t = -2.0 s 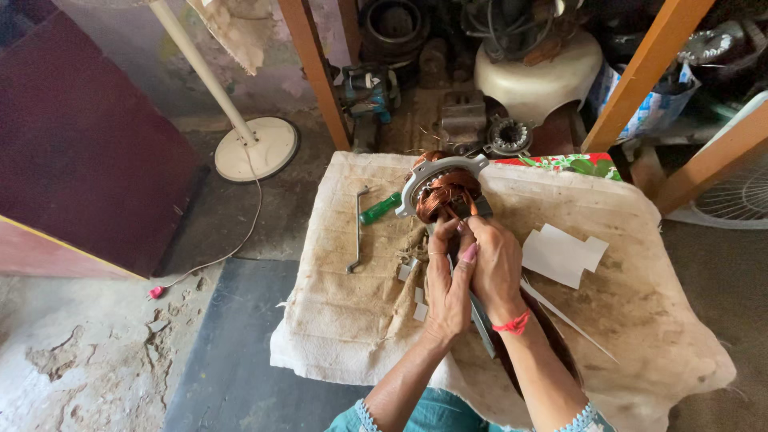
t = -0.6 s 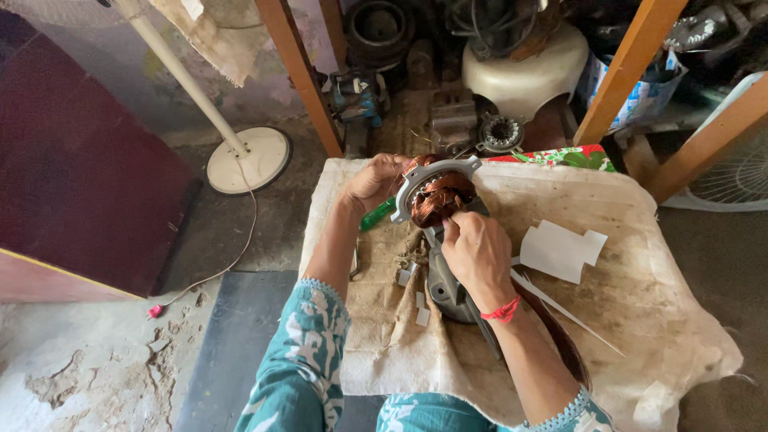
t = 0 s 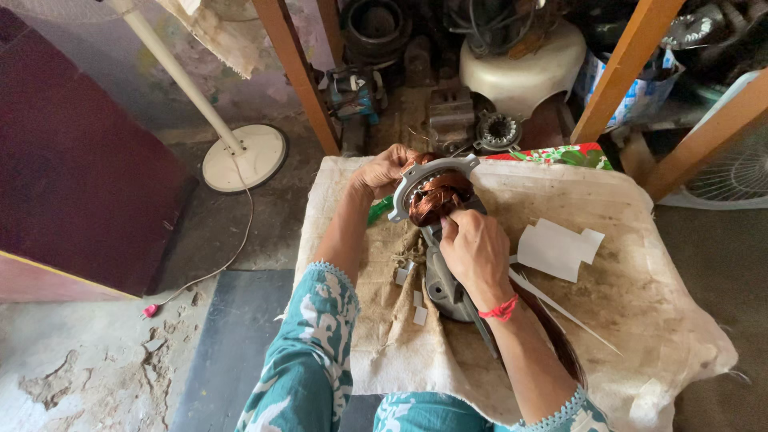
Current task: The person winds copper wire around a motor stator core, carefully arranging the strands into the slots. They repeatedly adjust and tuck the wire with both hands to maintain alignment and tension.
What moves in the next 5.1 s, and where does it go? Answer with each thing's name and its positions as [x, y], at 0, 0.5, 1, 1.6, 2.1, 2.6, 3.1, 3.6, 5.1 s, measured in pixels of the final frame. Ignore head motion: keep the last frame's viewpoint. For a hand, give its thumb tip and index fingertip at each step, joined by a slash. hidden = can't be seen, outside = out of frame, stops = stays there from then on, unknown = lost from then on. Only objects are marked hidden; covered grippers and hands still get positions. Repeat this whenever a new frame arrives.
long loop of copper wire: [548, 324] [547, 324] [548, 323] [471, 332] [529, 306] [523, 304] [531, 297] stops
left hand: [410, 178]/[412, 174] [409, 180]/[416, 174] [414, 177]/[442, 159] [420, 176]/[441, 160] [420, 177]/[438, 163] [420, 179]/[436, 162] [422, 178]/[432, 161] [415, 180]/[429, 164] [427, 180]/[433, 156]
right hand: [445, 220]/[450, 231] [444, 219]/[450, 230] [444, 220]/[450, 231] [438, 227]/[448, 219] [439, 237]/[442, 221] [435, 226]/[438, 210] [436, 214]/[441, 211] stops

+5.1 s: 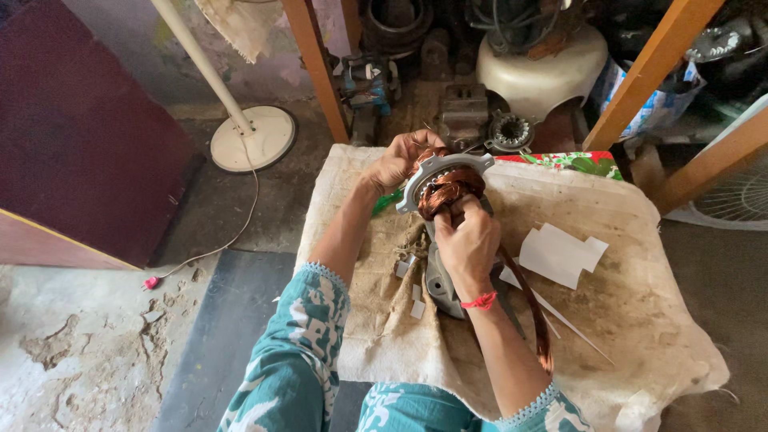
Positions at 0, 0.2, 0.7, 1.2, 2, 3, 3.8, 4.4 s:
long loop of copper wire: [528, 295] [531, 294] [528, 296] [528, 294] [529, 295] [547, 282] [526, 288] [525, 286]
left hand: [434, 173]/[442, 149] [434, 160]/[440, 144] [418, 177]/[441, 147] [429, 173]/[441, 155] [433, 164]/[439, 152] [424, 176]/[433, 158] [426, 165]/[435, 153] [422, 167]/[435, 156]
right hand: [442, 210]/[449, 202] [446, 211]/[451, 205] [439, 211]/[440, 203] [441, 209]/[445, 205] [447, 213]/[457, 199] [442, 230]/[442, 224] [439, 217]/[444, 200] [439, 215]/[438, 206]

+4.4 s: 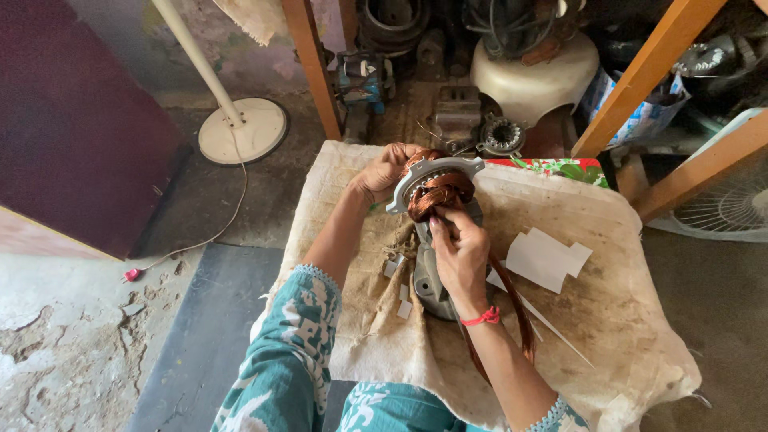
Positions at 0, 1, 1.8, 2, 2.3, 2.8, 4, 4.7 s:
left hand: [418, 173]/[432, 162] [428, 175]/[436, 165] [428, 175]/[433, 167] [426, 173]/[433, 164] [414, 180]/[422, 174] [417, 175]/[422, 172] [431, 173]/[429, 168] [425, 175]/[419, 174]
right hand: [434, 222]/[433, 213] [443, 218]/[446, 212] [435, 235]/[433, 229] [436, 242]/[433, 218] [435, 238]/[432, 218] [436, 230]/[443, 214] [439, 218]/[443, 211] [433, 232]/[433, 214]

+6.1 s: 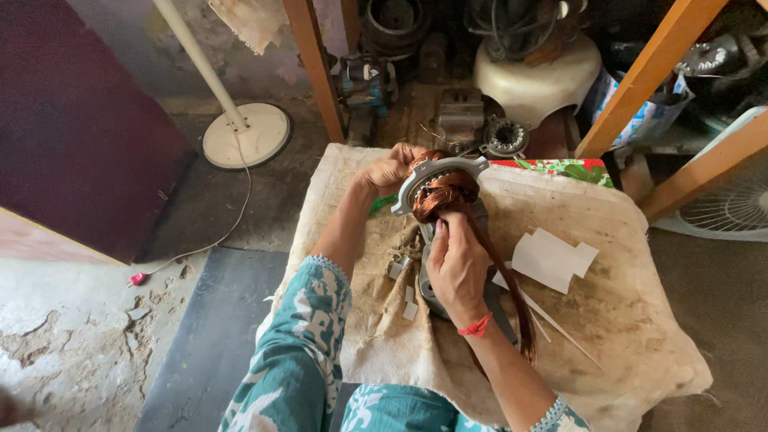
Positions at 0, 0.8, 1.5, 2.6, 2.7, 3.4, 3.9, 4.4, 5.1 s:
left hand: [419, 177]/[417, 172] [420, 182]/[413, 172] [432, 175]/[424, 169] [435, 171]/[431, 169] [437, 177]/[429, 173] [433, 182]/[425, 175] [427, 170]/[437, 162] [422, 171]/[414, 162] [417, 163]/[436, 158]

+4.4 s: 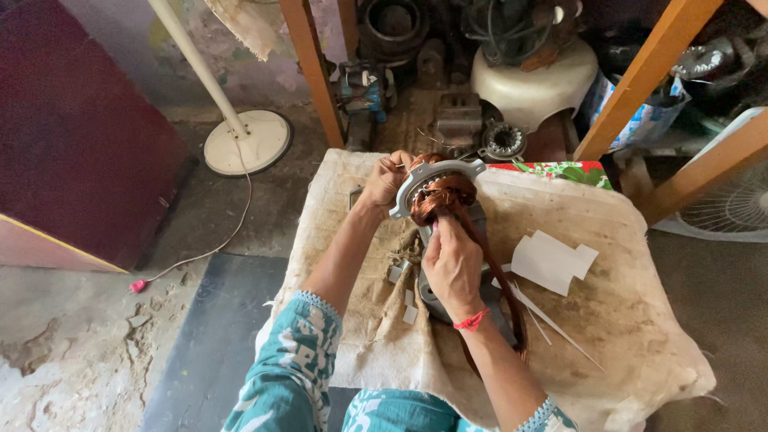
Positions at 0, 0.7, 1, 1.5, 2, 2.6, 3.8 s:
left hand: [416, 178]/[408, 169] [412, 170]/[430, 165] [384, 176]/[409, 170] [405, 220]/[422, 187] [411, 212]/[421, 184] [409, 209]/[420, 190] [412, 212]/[420, 194]

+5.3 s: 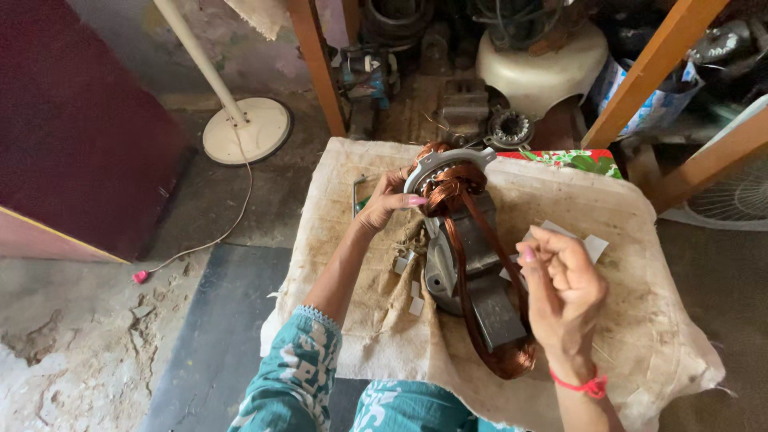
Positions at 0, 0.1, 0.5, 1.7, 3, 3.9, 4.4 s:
small white insulation paper piece: [415, 289] [415, 289] [415, 289] [416, 283] [487, 199] [484, 205] [495, 198]
right hand: [528, 253]/[535, 233] [569, 248]/[573, 229] [542, 255]/[539, 246] [409, 303]/[409, 309] [498, 202]/[495, 194] [492, 209]/[489, 196] [500, 202]/[503, 200]

